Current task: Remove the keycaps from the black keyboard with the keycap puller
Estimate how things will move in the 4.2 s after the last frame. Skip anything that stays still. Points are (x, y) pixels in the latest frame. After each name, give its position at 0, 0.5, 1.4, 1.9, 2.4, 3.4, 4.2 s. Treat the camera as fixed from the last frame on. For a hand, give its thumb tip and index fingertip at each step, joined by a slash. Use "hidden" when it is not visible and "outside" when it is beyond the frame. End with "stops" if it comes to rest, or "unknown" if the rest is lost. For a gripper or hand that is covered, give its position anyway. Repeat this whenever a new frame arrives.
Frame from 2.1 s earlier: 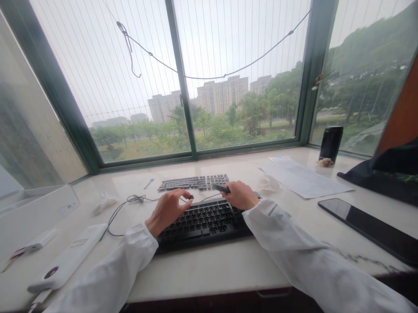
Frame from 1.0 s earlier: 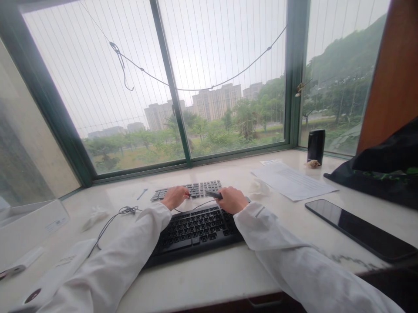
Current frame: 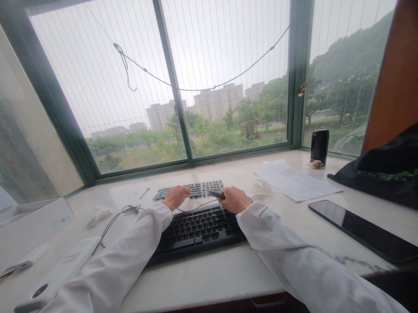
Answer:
dark keycap puller: (217, 195) (219, 185) (206, 201) (206, 202) (199, 232) (200, 213) (196, 217)
small black keycap: (198, 240) (198, 240) hidden hidden (186, 238) (192, 225) (189, 222)
left hand: (189, 195)/(190, 195) (196, 231)/(196, 225) (197, 243)/(198, 239) (196, 242)/(198, 239) (195, 240)/(196, 243) (189, 229)/(190, 225) (187, 225)/(188, 221)
right hand: (220, 198)/(222, 200) (210, 185)/(216, 197) (195, 199)/(201, 215) (194, 204)/(200, 219) (181, 233)/(193, 242) (195, 217)/(200, 220) (193, 221)/(197, 228)

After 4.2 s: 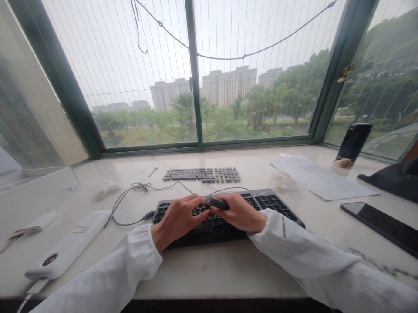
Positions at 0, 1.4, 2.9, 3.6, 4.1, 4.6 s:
dark keycap puller: (217, 203) (233, 183) (234, 183) (236, 180) (237, 184) (238, 198)
small black keycap: (206, 207) (198, 178) (199, 181) hidden hidden hidden
left hand: (207, 211)/(206, 207) (199, 180)/(199, 180) (202, 183)/(202, 183) (204, 226)/(203, 220) (207, 236)/(205, 231) (207, 236)/(204, 231)
right hand: (214, 208)/(218, 215) (240, 186)/(241, 188) (240, 186)/(240, 189) (237, 185)/(236, 185) (231, 185)/(232, 190) (225, 188)/(223, 200)

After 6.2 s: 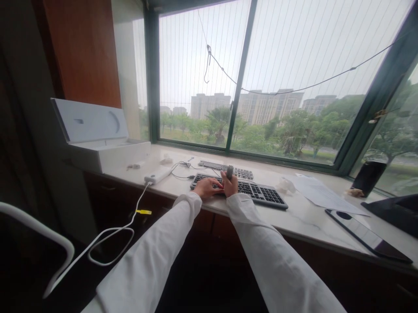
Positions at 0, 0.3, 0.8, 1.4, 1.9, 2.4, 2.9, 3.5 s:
dark keycap puller: hidden (225, 176) (224, 180) (225, 179) (226, 179) (237, 174) (239, 171) (219, 176)
left hand: (225, 191)/(222, 188) (224, 190)/(221, 188) (224, 190)/(222, 189) (224, 190)/(222, 189) (224, 190)/(223, 188) (223, 191)/(224, 190) (223, 190)/(224, 189) (214, 189)/(215, 188)

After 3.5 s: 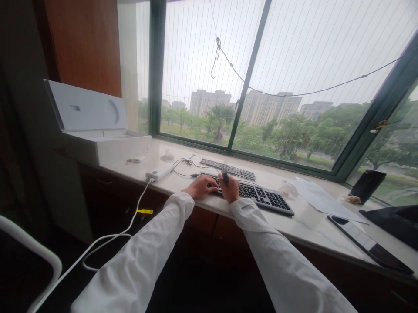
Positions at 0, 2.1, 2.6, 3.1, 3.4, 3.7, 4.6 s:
dark keycap puller: (225, 177) hidden (227, 187) (227, 189) (226, 190) (224, 189) (231, 184)

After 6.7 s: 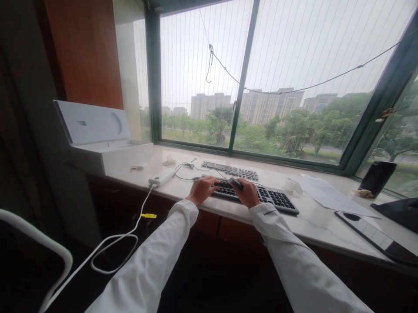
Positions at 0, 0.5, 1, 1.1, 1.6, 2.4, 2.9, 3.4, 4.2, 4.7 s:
dark keycap puller: (236, 183) (231, 185) (240, 175) (241, 175) (240, 175) (245, 176) (245, 177) (249, 174) stops
long black spacebar keycap: (221, 183) (218, 181) (220, 181) (219, 182) (222, 175) (232, 172) (232, 173) (224, 166) stops
left hand: (219, 188)/(220, 184) (215, 184)/(216, 181) (215, 184)/(215, 181) (215, 184)/(215, 181) (220, 175)/(219, 171) (228, 171)/(228, 170) (231, 175)/(232, 173) (223, 167)/(223, 165) (218, 171)/(219, 169) (219, 171)/(219, 169)
right hand: (231, 184)/(231, 185) (232, 186)/(228, 183) (241, 176)/(239, 176) (242, 176)/(239, 175) (245, 177)/(237, 171) (244, 178)/(241, 173) (244, 178)/(241, 174) (251, 175)/(248, 175) stops

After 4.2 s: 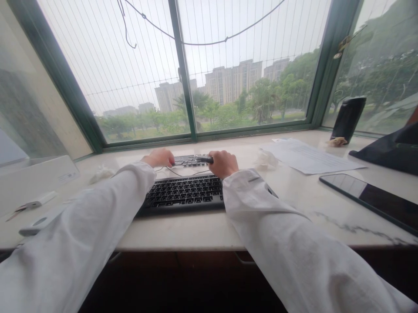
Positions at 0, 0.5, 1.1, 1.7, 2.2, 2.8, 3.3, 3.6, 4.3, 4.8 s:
dark keycap puller: (205, 159) (205, 160) (205, 160) (205, 160) (204, 161) (208, 160) (220, 139) (220, 140) (218, 145) (169, 168)
long black spacebar keycap: (182, 160) (183, 161) (183, 161) (183, 163) (171, 166) stops
left hand: (172, 167)/(174, 165) (174, 166)/(174, 164) (174, 167)/(174, 165) (173, 166)/(173, 163) (163, 171)/(156, 174) (153, 166)/(151, 170) (160, 181)/(158, 186) (144, 195)/(146, 197) (144, 207)/(149, 206) (144, 206)/(147, 206)
right hand: (211, 160)/(210, 162) (211, 161)/(210, 162) (211, 162)/(209, 162) (211, 162)/(209, 163) (210, 163)/(209, 164) (212, 161)/(210, 162) (209, 135)/(217, 151) (213, 131)/(215, 150) (206, 140)/(215, 154) (156, 160)/(163, 177)

